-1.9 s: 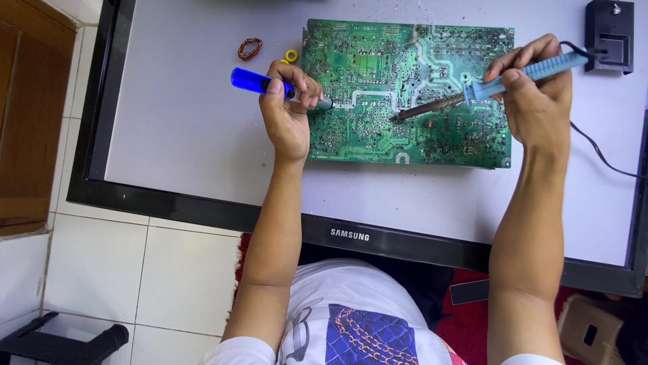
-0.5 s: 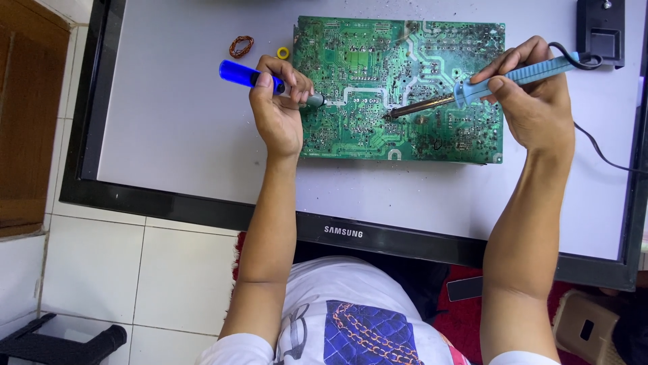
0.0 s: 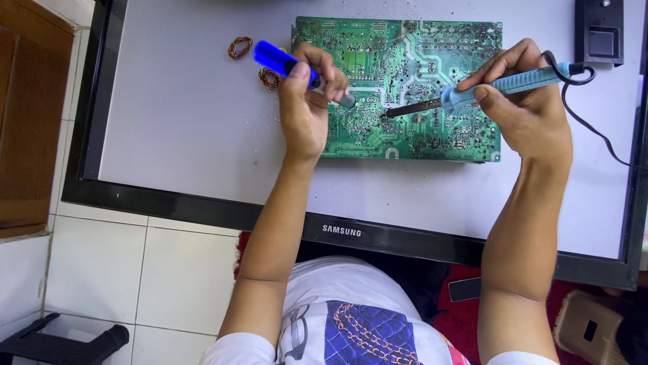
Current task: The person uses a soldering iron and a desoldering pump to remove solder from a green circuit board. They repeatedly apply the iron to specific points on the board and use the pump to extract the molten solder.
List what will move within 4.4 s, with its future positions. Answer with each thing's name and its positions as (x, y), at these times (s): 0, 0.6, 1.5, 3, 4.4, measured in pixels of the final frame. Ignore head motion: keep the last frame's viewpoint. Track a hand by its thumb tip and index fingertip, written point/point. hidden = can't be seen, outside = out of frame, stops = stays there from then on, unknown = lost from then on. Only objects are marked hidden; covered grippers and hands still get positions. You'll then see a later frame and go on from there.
light blue soldering iron: (474, 93) (490, 81) (510, 73) (475, 75) hidden
blue desoldering pump: (306, 76) (360, 79) (356, 67) (294, 82) (289, 80)
left hand: (309, 68)/(327, 80) (369, 75)/(381, 89) (383, 69)/(388, 57) (288, 70)/(326, 95) (292, 69)/(312, 80)
right hand: (475, 86)/(494, 76) (507, 51)/(519, 58) (536, 40)/(544, 45) (496, 43)/(512, 53) unknown

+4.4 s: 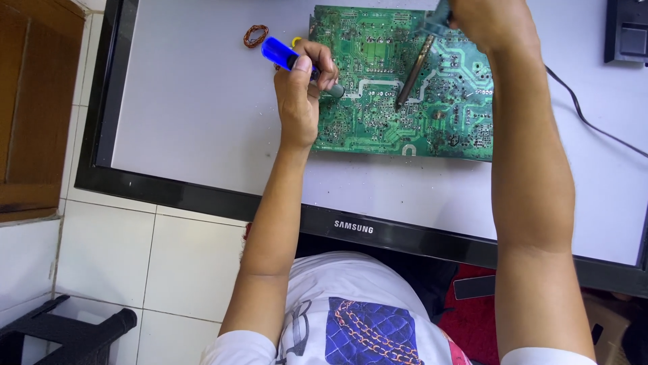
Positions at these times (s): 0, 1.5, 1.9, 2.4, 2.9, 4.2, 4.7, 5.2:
light blue soldering iron: hidden (541, 60) (543, 57) (502, 54) (489, 61) (474, 59) (457, 73) (457, 77)
blue desoldering pump: (305, 69) (397, 63) (363, 56) (308, 60) (301, 71) (304, 66) (242, 85) (252, 85)
left hand: (309, 58)/(329, 70) (424, 78)/(423, 64) (397, 52)/(397, 45) (313, 48)/(334, 49) (272, 68)/(326, 75) (311, 54)/(329, 66) (230, 70)/(259, 81) (242, 70)/(268, 82)

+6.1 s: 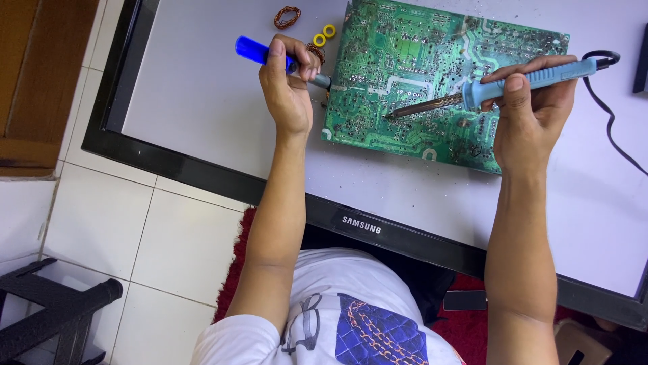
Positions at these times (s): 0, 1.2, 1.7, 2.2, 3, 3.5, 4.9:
light blue soldering iron: (490, 91) (488, 93) (480, 105) (480, 94) (477, 95) (474, 106) (482, 101)
right hand: (515, 73)/(532, 68) (503, 78)/(506, 80) (494, 103)/(498, 89) (512, 74)/(512, 77) (498, 86)/(517, 79) (503, 108)/(516, 93) (508, 89)/(527, 85)

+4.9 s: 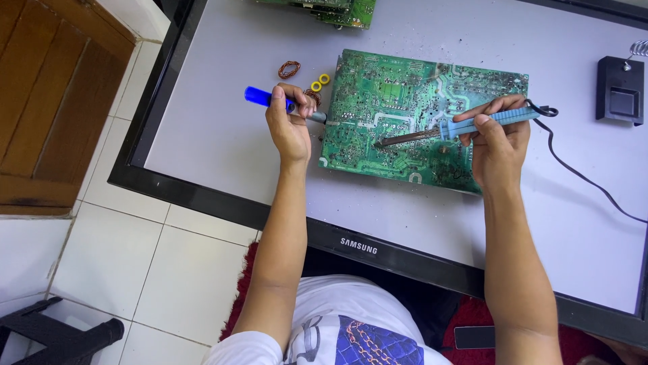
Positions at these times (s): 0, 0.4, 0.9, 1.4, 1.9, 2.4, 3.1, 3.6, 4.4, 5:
light blue soldering iron: (458, 128) (455, 128) (457, 128) (456, 133) (454, 131) (454, 131) (452, 133) (453, 131) (473, 127) (457, 124)
blue desoldering pump: (288, 105) (287, 105) (287, 105) (287, 105) (296, 106) (282, 108) (337, 97) (341, 103) (373, 110) (278, 104)
left hand: (279, 92)/(301, 104) (279, 92)/(301, 104) (279, 93)/(301, 104) (280, 92)/(301, 104) (297, 92)/(313, 108) (276, 96)/(297, 99) (360, 94)/(349, 77) (358, 99)/(351, 89) (388, 115)/(387, 109) (282, 95)/(284, 94)
right hand: (478, 116)/(493, 113) (475, 119)/(490, 113) (476, 118)/(491, 112) (475, 128)/(487, 115) (470, 119)/(485, 115) (471, 121)/(483, 113) (470, 122)/(484, 112) (472, 122)/(487, 111) (494, 112)/(508, 105) (466, 115)/(487, 108)

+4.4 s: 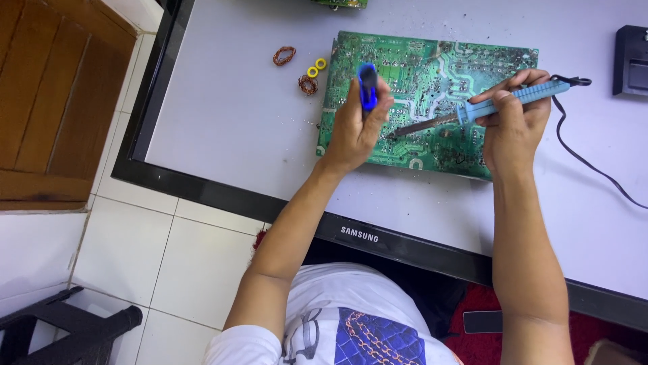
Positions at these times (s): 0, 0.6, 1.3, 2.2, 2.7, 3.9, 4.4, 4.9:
light blue soldering iron: (476, 111) (459, 108) (456, 120) (439, 119) (421, 128) (393, 49) (385, 50) (392, 53)
blue desoldering pump: (369, 96) (269, 93) (290, 100) (289, 98) (291, 89) stops
left hand: (384, 101)/(383, 94) (273, 83)/(276, 82) (276, 95)/(300, 98) (272, 84)/(301, 99) (285, 78)/(305, 78) (289, 83)/(303, 87) stops
right hand: (499, 93)/(513, 85) (468, 98)/(491, 90) (461, 119)/(473, 109) (431, 112)/(446, 117) (407, 132)/(418, 119) (387, 25)/(407, 38) (376, 30)/(392, 29) (387, 31)/(402, 40)

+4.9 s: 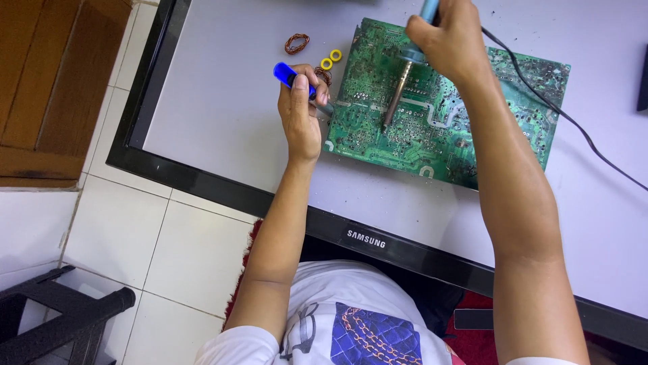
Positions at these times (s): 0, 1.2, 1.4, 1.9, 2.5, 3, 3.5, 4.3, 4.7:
light blue soldering iron: (414, 49) (481, 102) (481, 108) (485, 112) (477, 117) (480, 116) (498, 112) (509, 110) (494, 110)
blue desoldering pump: (305, 88) (303, 89) (305, 89) (304, 91) (303, 91) (302, 91) (344, 92) (379, 88) (294, 84)
left hand: (300, 80)/(314, 84) (300, 81)/(315, 85) (302, 79)/(318, 80) (305, 83)/(318, 81) (302, 84)/(316, 82) (300, 84)/(313, 79) (346, 82)/(362, 77) (400, 95)/(401, 86) (313, 72)/(306, 64)
right hand: (410, 24)/(427, 36) (500, 78)/(501, 91) (500, 85)/(503, 97) (503, 90)/(505, 99) (485, 100)/(492, 107) (496, 96)/(502, 108) (522, 93)/(524, 106) (538, 88)/(536, 103) (513, 89)/(515, 99)

